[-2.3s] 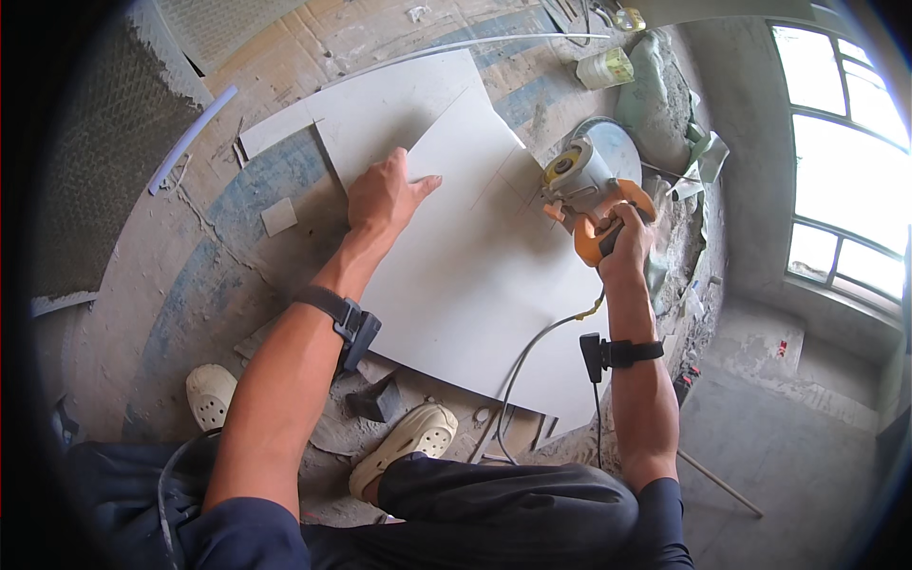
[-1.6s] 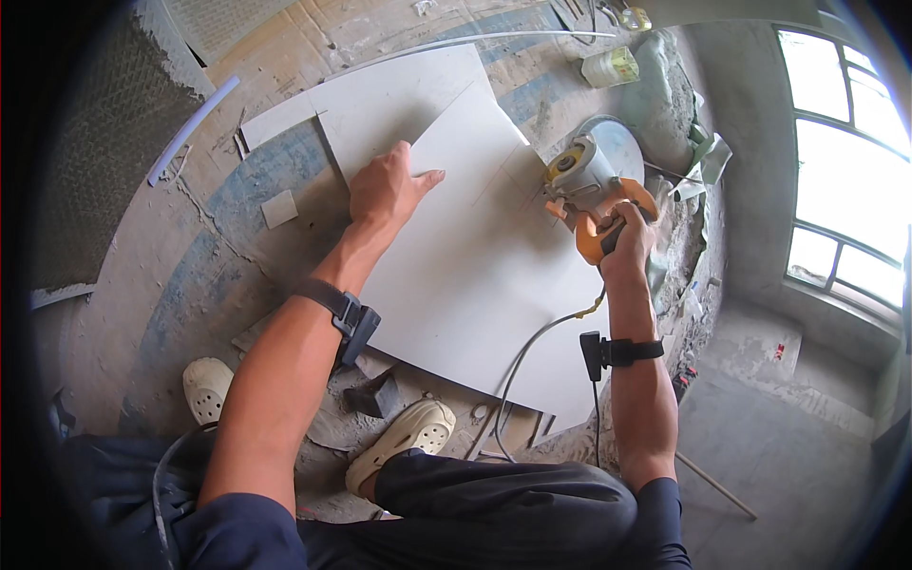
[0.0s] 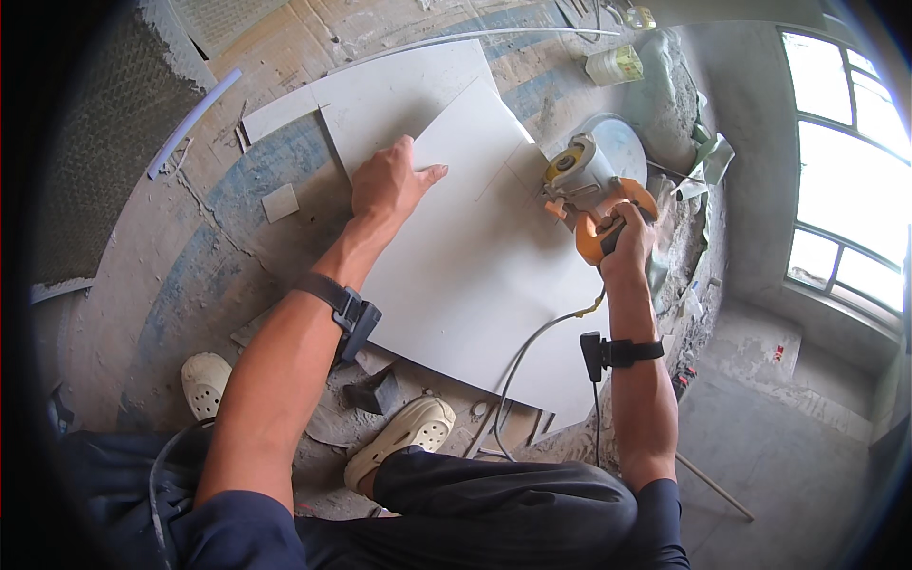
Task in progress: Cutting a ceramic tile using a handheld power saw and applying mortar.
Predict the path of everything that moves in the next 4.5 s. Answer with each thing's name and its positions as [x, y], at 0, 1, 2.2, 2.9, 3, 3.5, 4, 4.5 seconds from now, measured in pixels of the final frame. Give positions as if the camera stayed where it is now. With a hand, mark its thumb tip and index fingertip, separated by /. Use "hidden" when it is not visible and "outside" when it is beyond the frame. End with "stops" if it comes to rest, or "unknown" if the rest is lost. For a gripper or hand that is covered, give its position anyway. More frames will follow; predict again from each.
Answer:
orange and grey handheld power saw: [596, 191] [591, 196] [585, 199] [584, 198] [583, 198] [612, 174] [586, 165] [580, 162]
right hand: [620, 204]/[621, 201] [616, 211]/[618, 208] [610, 216]/[611, 215] [609, 215]/[610, 213] [610, 214]/[611, 212] [636, 197]/[639, 195] [615, 181]/[612, 183] [610, 175]/[608, 179]

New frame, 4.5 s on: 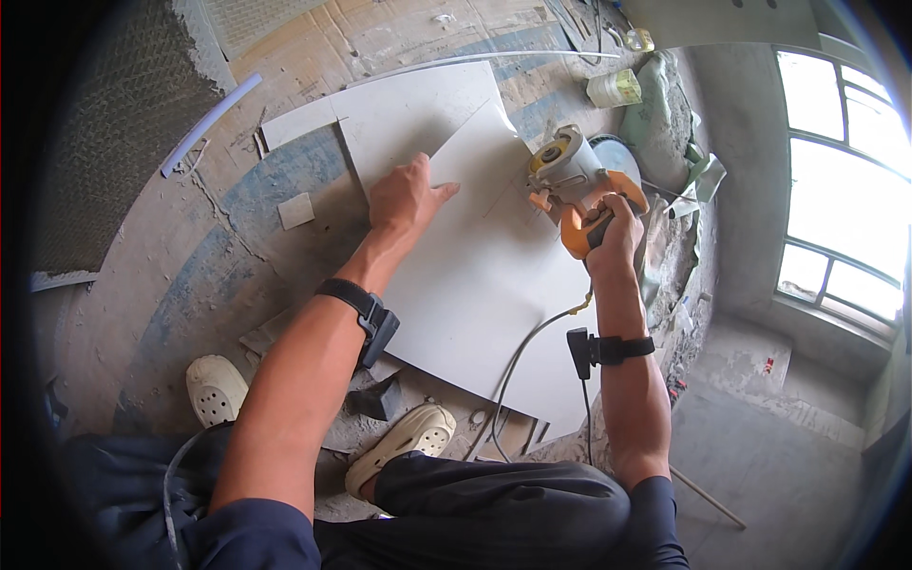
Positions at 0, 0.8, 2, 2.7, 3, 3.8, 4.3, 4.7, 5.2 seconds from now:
orange and grey handheld power saw: [581, 182] [581, 183] [578, 182] [577, 185] [576, 187] [571, 189] [570, 189] [593, 174] [631, 268]
right hand: [609, 196]/[607, 199] [610, 196]/[607, 197] [604, 196]/[603, 197] [603, 199]/[602, 201] [601, 202]/[601, 203] [599, 203]/[598, 207] [596, 202]/[596, 205] [617, 188]/[619, 188] [663, 296]/[659, 292]

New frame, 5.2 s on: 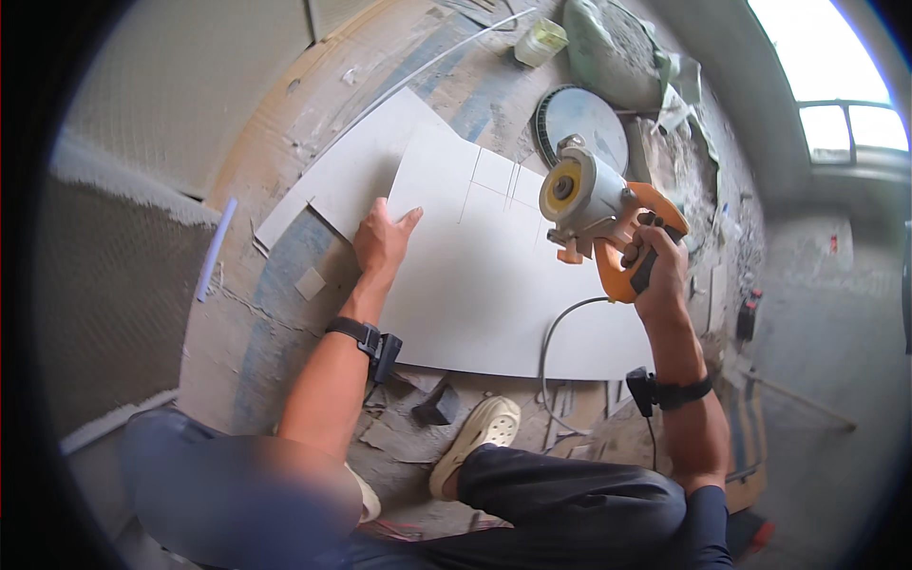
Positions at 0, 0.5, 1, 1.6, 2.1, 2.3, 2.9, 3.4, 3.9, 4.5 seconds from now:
orange and grey handheld power saw: [603, 211] [642, 358] [634, 392] [625, 418] [611, 395] [611, 391] [621, 385] [619, 406] [532, 390] [512, 346]
large white ceramic tile with marked cutouts: [499, 268] [505, 266] [500, 285] [507, 288] [491, 280] [489, 271] [495, 272] [489, 276] [501, 284] [509, 287]
left hand: [422, 212]/[388, 211] [409, 204]/[386, 204] [390, 264]/[369, 263] [418, 208]/[395, 179] [378, 238]/[345, 218] [357, 266]/[326, 254] [359, 300]/[335, 306] [364, 299]/[339, 298] [380, 301]/[366, 300] [431, 286]/[426, 285]
right hand: [646, 225]/[643, 221] [673, 386]/[668, 389] [659, 419]/[656, 407] [645, 445]/[646, 434] [633, 424]/[632, 413] [637, 416]/[634, 406] [647, 411]/[644, 405] [652, 425]/[648, 418] [555, 411]/[557, 399] [531, 376]/[538, 366]

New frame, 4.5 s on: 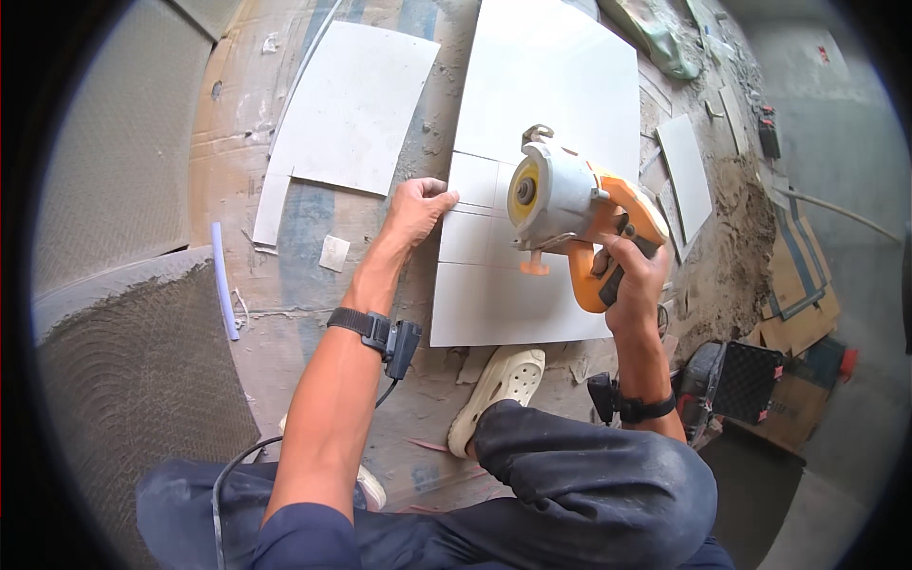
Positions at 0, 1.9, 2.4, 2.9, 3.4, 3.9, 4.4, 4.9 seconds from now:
orange and grey handheld power saw: [577, 211] [558, 196] [558, 197] [556, 196] [555, 195] stops
large white ceramic tile with marked cutouts: [542, 157] [526, 162] [525, 159] [527, 156] stops
left hand: [458, 192]/[453, 195] [467, 191]/[449, 214] stops
right hand: [613, 235]/[615, 223] [595, 216]/[604, 202] [596, 216]/[603, 203] [594, 217]/[601, 205] [597, 216]/[605, 208] [599, 212]/[606, 204] stops

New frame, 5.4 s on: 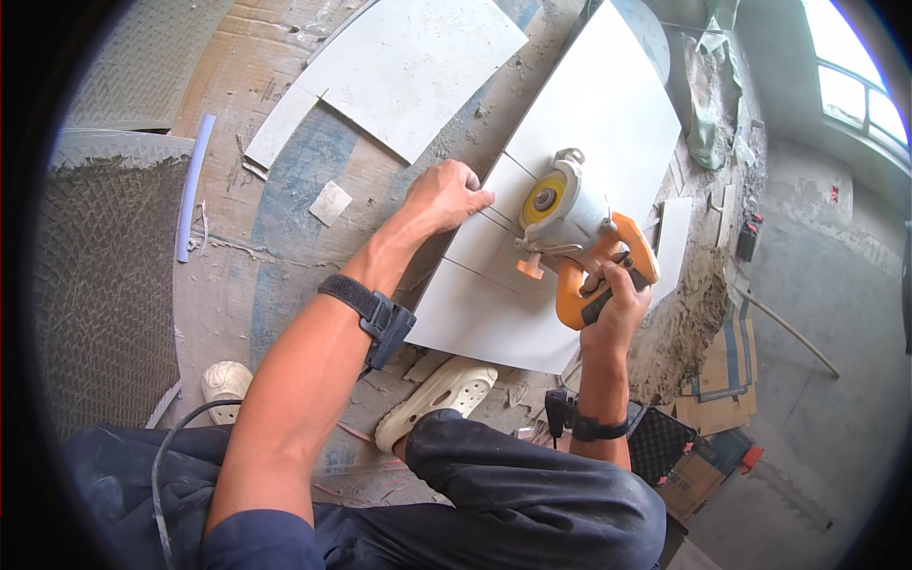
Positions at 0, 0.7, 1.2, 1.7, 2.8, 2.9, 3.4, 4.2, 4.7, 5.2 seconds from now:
orange and grey handheld power saw: [579, 229] [579, 233] [577, 234] [576, 235] [558, 298] [557, 297] [552, 289] stops
large white ceramic tile with marked cutouts: [563, 180] [563, 181] [564, 181] [565, 182] [562, 198] [563, 199] [559, 196] stops
left hand: [494, 199]/[468, 205] [495, 200]/[471, 204] [495, 199]/[471, 206] [495, 199]/[470, 206] [464, 233]/[445, 239] stops
right hand: [612, 263]/[618, 256] [612, 267]/[617, 262] [609, 269]/[614, 261] [609, 270]/[614, 265] [588, 344]/[595, 331] [583, 343]/[589, 326] [583, 332]/[591, 316] [584, 328]/[591, 316] [582, 328]/[590, 315] [582, 326]/[590, 308]

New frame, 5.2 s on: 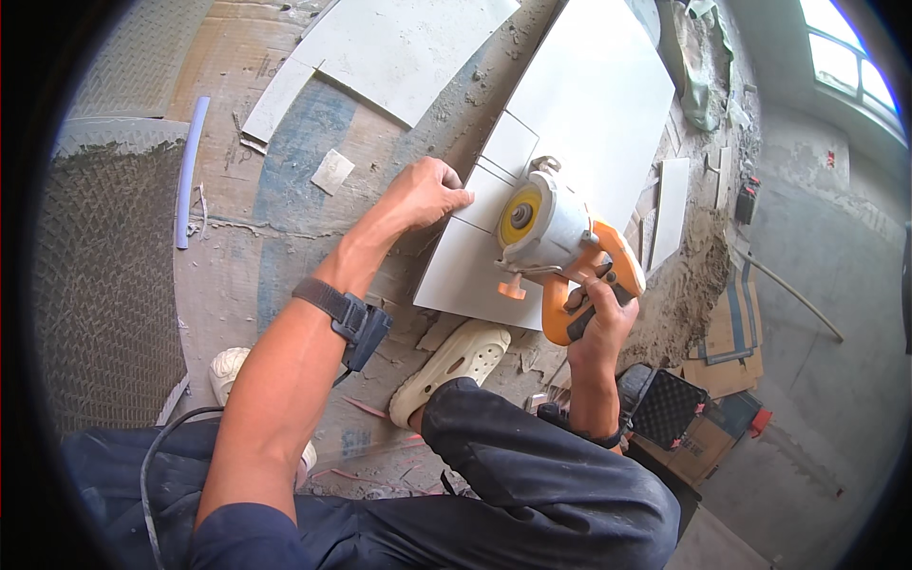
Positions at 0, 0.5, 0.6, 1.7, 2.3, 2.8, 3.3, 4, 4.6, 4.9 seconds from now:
orange and grey handheld power saw: [560, 239] [561, 237] [560, 237] [557, 237] [556, 236] [556, 235] [555, 237] [554, 239] [580, 246] [596, 256]
right hand: [593, 279]/[599, 261] [595, 276]/[602, 265] [596, 275]/[602, 265] [594, 274]/[599, 264] [591, 274]/[596, 261] [590, 273]/[597, 263] [591, 275]/[598, 264] [587, 278]/[594, 268] [612, 289]/[616, 278] [632, 303]/[633, 292]

